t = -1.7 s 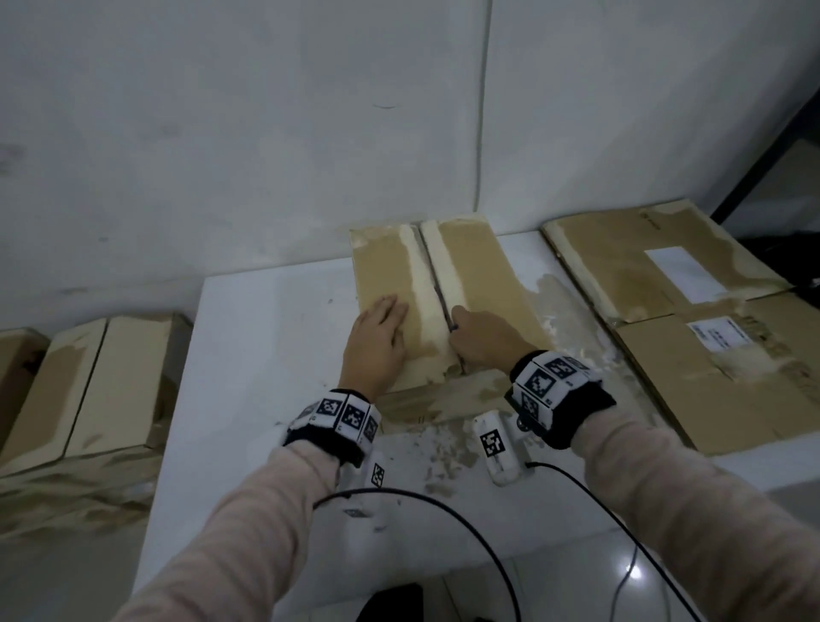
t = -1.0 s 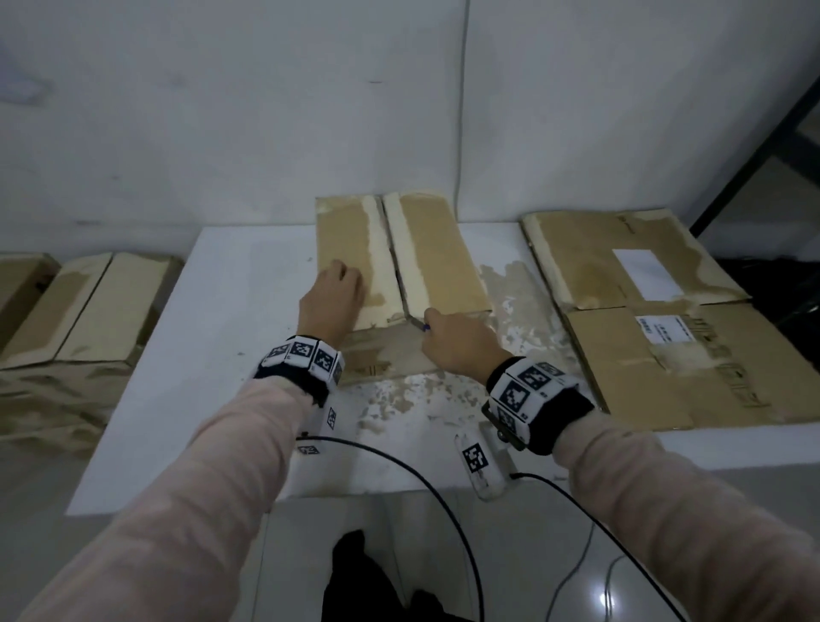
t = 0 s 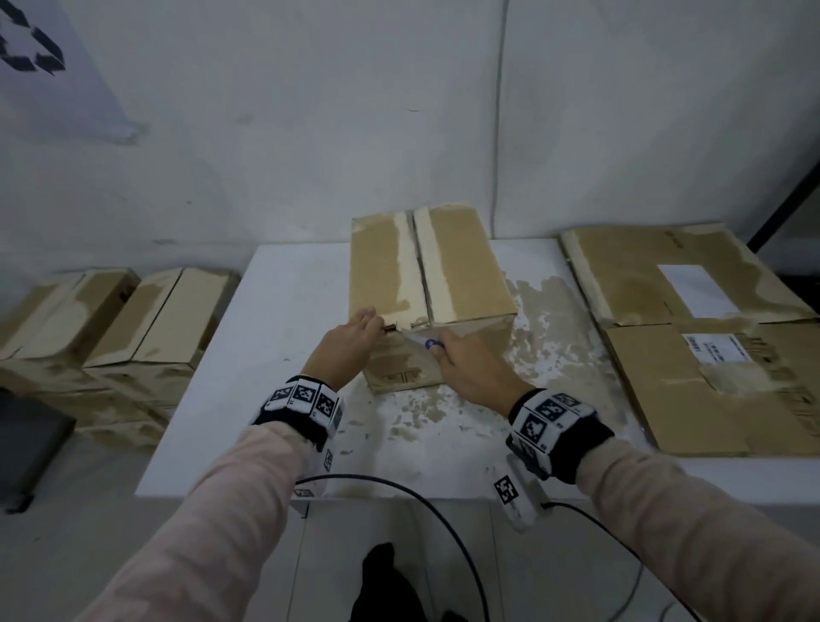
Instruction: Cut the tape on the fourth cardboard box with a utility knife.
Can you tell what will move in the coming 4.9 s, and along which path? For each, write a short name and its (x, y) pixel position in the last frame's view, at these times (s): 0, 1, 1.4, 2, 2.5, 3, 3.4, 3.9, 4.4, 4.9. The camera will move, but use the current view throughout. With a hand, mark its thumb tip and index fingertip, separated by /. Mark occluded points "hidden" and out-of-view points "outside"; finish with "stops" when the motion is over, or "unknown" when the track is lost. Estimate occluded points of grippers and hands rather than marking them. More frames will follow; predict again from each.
blue utility knife: (428, 342) (415, 338) (432, 329) (448, 326) (454, 326) (467, 306) (492, 317) (502, 340) (513, 347) (511, 347)
left hand: (351, 377)/(366, 352) (378, 353)/(382, 342) (379, 358)/(385, 344) (385, 346)/(385, 338) (393, 335)/(385, 339) (388, 343)/(394, 331) (445, 305)/(437, 320) (442, 295)/(437, 298) (441, 296)/(444, 298) (440, 299)/(444, 295)
right hand: (433, 344)/(442, 359) (418, 336)/(430, 361) (436, 331)/(446, 353) (452, 339)/(459, 358) (462, 336)/(470, 358) (477, 305)/(484, 332) (504, 322)/(499, 343) (510, 329)/(507, 366) (519, 338)/(517, 367) (518, 337)/(514, 365)

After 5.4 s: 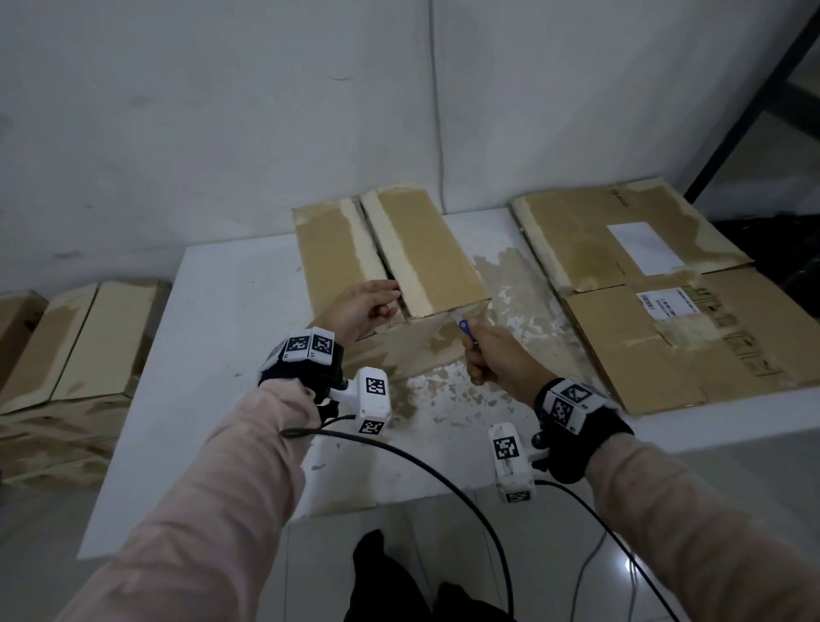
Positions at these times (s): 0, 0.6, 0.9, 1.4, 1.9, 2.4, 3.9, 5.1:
cardboard box with white label: (389, 276) (389, 275) (387, 279) (382, 283) (426, 285) (415, 283) (424, 301) (424, 302)
blue utility knife: (464, 327) (427, 326) (445, 324) (435, 280) (415, 309) (479, 270) (420, 369) (465, 346)
left hand: (394, 296)/(398, 288) (391, 301)/(397, 281) (392, 294)/(392, 279) (370, 346)/(395, 316) (347, 298)/(357, 292) (337, 315)/(359, 290) (340, 368)/(341, 369) (358, 349)/(350, 362)
right hand: (471, 319)/(470, 345) (431, 317)/(433, 337) (443, 312)/(450, 339) (434, 282)/(430, 273) (412, 307)/(432, 327) (483, 272)/(492, 287) (423, 368)/(437, 384) (477, 354)/(486, 370)

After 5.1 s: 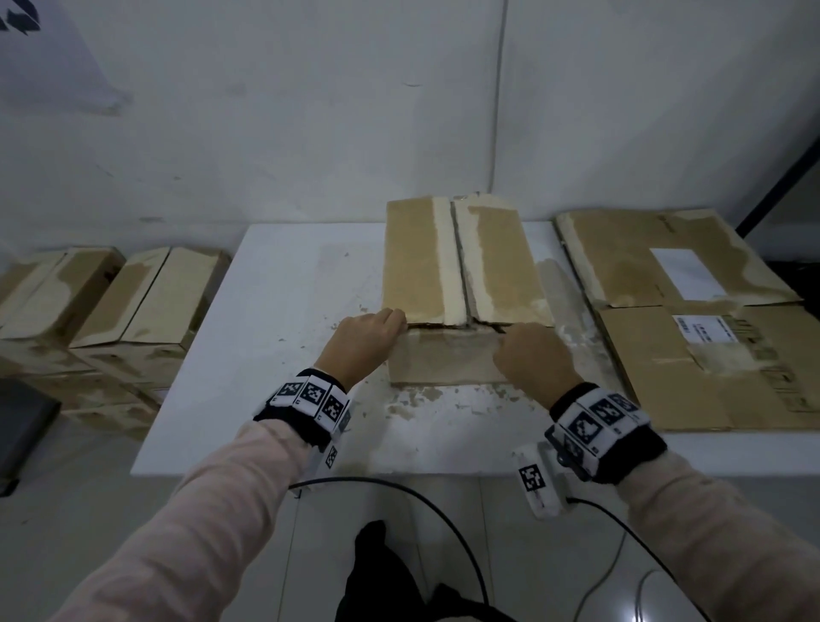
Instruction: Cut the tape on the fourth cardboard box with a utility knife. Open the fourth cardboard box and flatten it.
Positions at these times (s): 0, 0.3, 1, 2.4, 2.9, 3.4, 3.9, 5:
cardboard box with white label: (464, 287) (465, 288) (463, 281) (489, 284) (458, 287) (459, 283) (448, 301) (450, 290)
blue utility knife: (497, 330) (572, 327) (577, 368) stops
left hand: (398, 321)/(389, 333) (404, 323)/(393, 334) (410, 307)/(401, 308) (468, 278)/(469, 266) (334, 328)/(338, 309) (394, 257)/(391, 281) (428, 350)/(414, 330) (385, 268)/(390, 246)
right hand: (507, 342)/(513, 358) (558, 306)/(578, 333) (582, 302)/(588, 298) (526, 323)/(516, 312) (473, 293)/(490, 277) (517, 217)/(527, 255) (468, 191)/(469, 181) (424, 201)/(419, 188)

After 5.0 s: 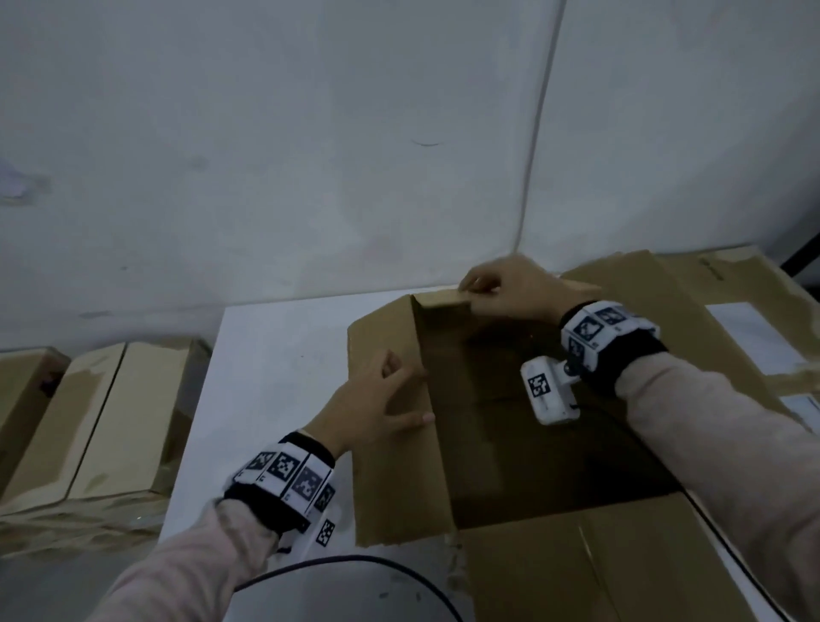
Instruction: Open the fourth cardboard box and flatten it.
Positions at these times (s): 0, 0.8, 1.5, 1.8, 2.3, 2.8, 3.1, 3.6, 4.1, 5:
cardboard box with white label: (525, 436) (529, 421) (571, 476) (607, 540) (458, 501) (456, 468) (474, 524) (452, 487) (490, 548) (475, 479)
left hand: (433, 410)/(429, 367) (427, 409)/(433, 368) (511, 534)/(493, 474) outside/(568, 498) (396, 587)/(382, 487) (403, 534)/(335, 453) (492, 509)/(335, 426) (482, 495)/(384, 439) (495, 480)/(446, 407) (524, 576)/(438, 467)
right hand: (470, 307)/(459, 286) (517, 307)/(523, 284) (750, 413)/(719, 394) (724, 384)/(719, 389) (575, 384)/(555, 389) (573, 389)/(567, 372) (536, 373)/(478, 379) (515, 367)/(479, 397) (648, 607)/(570, 529) (523, 376)/(530, 331)

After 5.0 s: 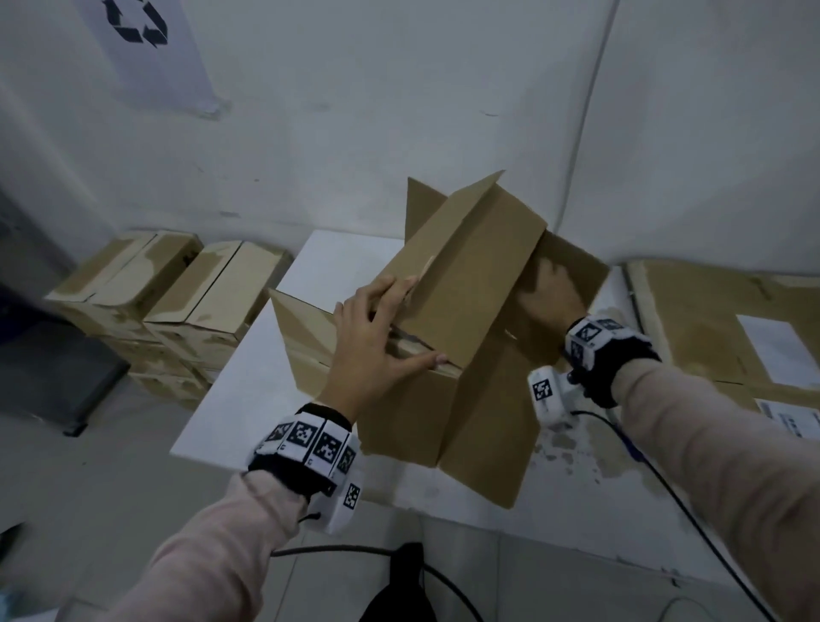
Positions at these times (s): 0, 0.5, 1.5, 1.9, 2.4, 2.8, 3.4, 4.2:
cardboard box with white label: (446, 336) (455, 330) (447, 402) (441, 388) (445, 359) (447, 365) (448, 365) (456, 378)
left hand: (446, 355)/(411, 274) (431, 266)/(418, 222) (369, 341)/(356, 315) (443, 317)/(431, 302) (442, 287)/(433, 278) (439, 301)/(433, 280) (416, 411)/(415, 397) (344, 387)/(340, 397)
right hand: (513, 294)/(532, 268) (471, 223)/(481, 232) (526, 349)/(545, 318) (451, 310)/(466, 295) (456, 288)/(466, 287) (433, 348)/(437, 339) (460, 369)/(471, 359) (579, 407)/(575, 414)

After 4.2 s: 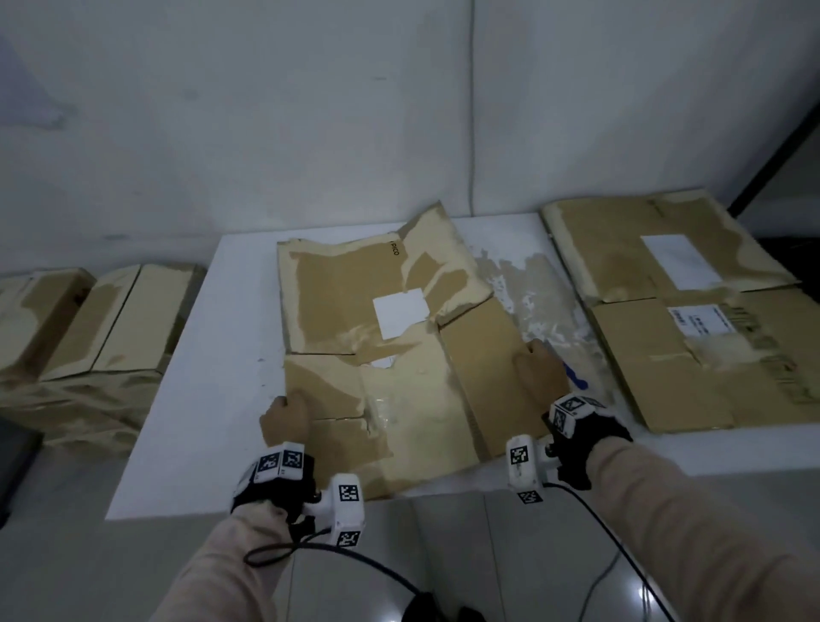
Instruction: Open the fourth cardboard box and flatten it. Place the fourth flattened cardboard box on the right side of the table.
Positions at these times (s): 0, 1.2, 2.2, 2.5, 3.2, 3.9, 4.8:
cardboard box with white label: (404, 357) (671, 312) (665, 291) stops
left hand: (289, 396)/(288, 407) (616, 320)/(611, 336) (596, 360)/(589, 346) (470, 397)/(473, 395) (71, 513)/(89, 504) (1, 398)/(19, 384) (64, 358)/(57, 349)
right hand: (521, 355)/(519, 362) outside (706, 311)/(694, 300) (529, 276)/(517, 281) (67, 361)/(57, 370) (91, 325)/(109, 314) (125, 361)/(179, 344)

